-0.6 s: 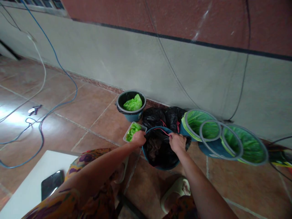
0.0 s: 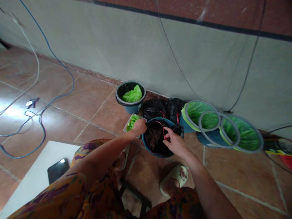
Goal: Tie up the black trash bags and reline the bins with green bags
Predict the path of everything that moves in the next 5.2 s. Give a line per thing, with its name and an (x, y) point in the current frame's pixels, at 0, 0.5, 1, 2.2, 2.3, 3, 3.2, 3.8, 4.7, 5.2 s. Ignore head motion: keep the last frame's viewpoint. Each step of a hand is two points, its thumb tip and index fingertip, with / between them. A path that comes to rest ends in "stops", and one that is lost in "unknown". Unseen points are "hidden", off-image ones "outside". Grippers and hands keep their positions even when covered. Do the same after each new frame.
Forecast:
black trash bag with red drawstring: (159, 139) (162, 137) (162, 139) (162, 140) (162, 141) stops
left hand: (143, 126)/(145, 126) (144, 127)/(147, 126) (154, 127)/(158, 124) (158, 119)/(159, 123) (158, 120)/(159, 124) (160, 125)/(162, 129) (163, 128)/(164, 132) (168, 134)/(167, 140) (163, 133)/(167, 135) (166, 130)/(167, 132)
right hand: (165, 139)/(163, 129) (155, 152)/(155, 154) (173, 128)/(172, 128) (180, 128)/(177, 129) (178, 131)/(178, 130) (173, 126)/(168, 131) (165, 129)/(163, 135) (169, 125)/(170, 122) (165, 134)/(160, 131) (166, 130)/(162, 131)

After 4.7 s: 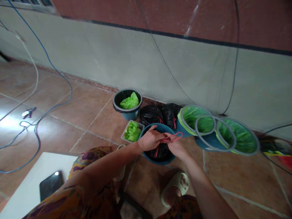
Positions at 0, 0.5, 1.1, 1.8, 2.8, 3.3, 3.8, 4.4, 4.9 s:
left hand: (160, 140)/(164, 142) (163, 136)/(163, 138) (160, 134)/(161, 136) (161, 134)/(162, 138) (155, 133)/(156, 136) (157, 131)/(156, 137) (162, 145)/(163, 142) (160, 142)/(163, 145) (160, 139)/(160, 137)
right hand: (162, 140)/(157, 138) (163, 136)/(159, 138) (163, 136)/(161, 136) (166, 134)/(162, 135) unknown

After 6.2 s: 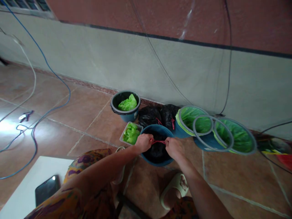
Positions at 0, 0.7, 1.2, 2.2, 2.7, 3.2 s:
black trash bag with red drawstring: (157, 150) (157, 149) (163, 152) (158, 112) (157, 106) (157, 106)
left hand: (151, 140)/(154, 143) (152, 145)/(154, 146) (165, 137)/(168, 136) (152, 118)/(152, 110) (136, 129)/(136, 130) (124, 140)/(128, 137)
right hand: (167, 142)/(164, 144) (162, 153)/(164, 135) (166, 137)/(161, 136) (168, 114)/(169, 109) (160, 125)/(160, 121) (139, 140)/(136, 139)

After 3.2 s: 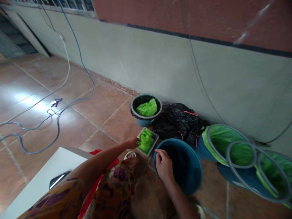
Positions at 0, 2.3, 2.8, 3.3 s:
green bin liner bag: (146, 140) (197, 195) (189, 178) (191, 177)
left hand: (138, 147)/(142, 144) (180, 169)/(185, 170) (165, 152)/(165, 151) (147, 143)/(148, 136)

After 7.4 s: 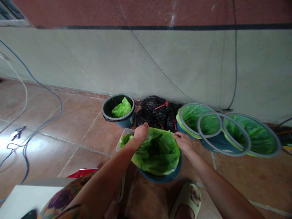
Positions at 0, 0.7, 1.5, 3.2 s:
left hand: (148, 128)/(147, 128) (142, 134)/(143, 137) unknown

